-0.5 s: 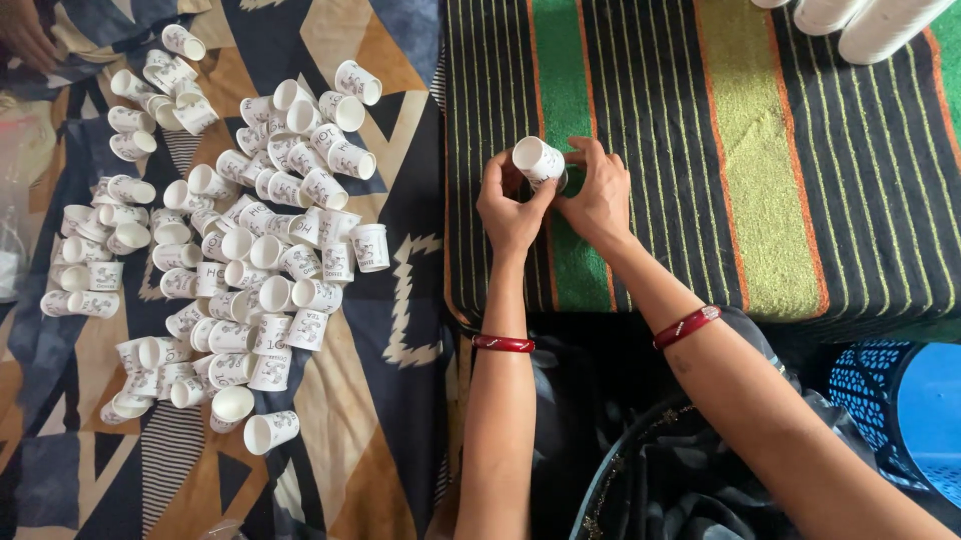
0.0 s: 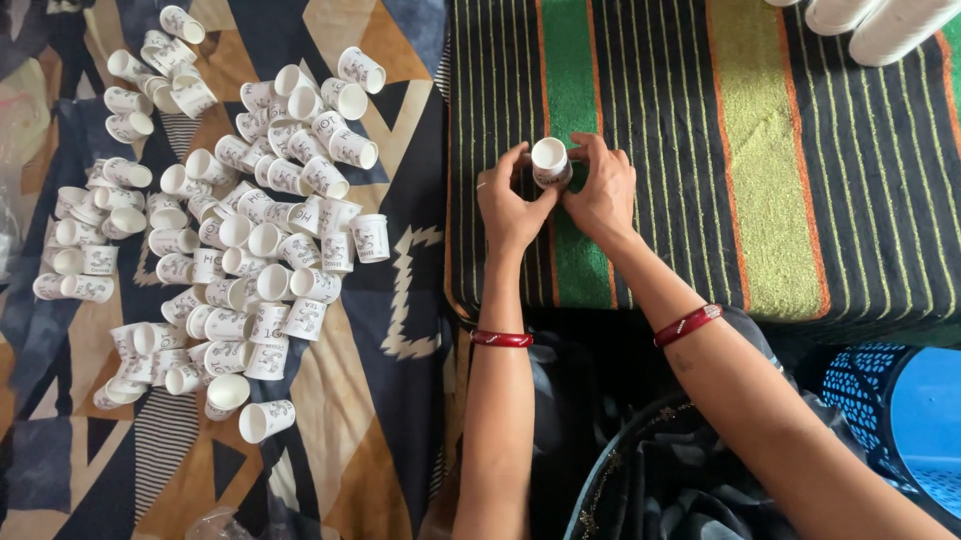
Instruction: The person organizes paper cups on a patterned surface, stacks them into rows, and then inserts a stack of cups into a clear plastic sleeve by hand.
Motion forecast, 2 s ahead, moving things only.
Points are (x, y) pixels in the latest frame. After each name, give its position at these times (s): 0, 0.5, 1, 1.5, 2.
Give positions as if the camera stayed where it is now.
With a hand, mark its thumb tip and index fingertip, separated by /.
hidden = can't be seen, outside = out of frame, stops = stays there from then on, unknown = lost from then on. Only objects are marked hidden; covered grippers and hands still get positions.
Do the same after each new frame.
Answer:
white printed paper cup: (371, 239) (363, 227) (359, 221) (354, 223) (365, 220)
left hand: (558, 182)/(522, 147) (388, 210)/(346, 204) (376, 226)/(341, 222) (372, 218)/(334, 220) (371, 211)/(348, 212)
right hand: (561, 190)/(577, 135) (543, 191)/(571, 130) (545, 192)/(577, 131) (494, 206)/(504, 152) (388, 240)/(363, 190)

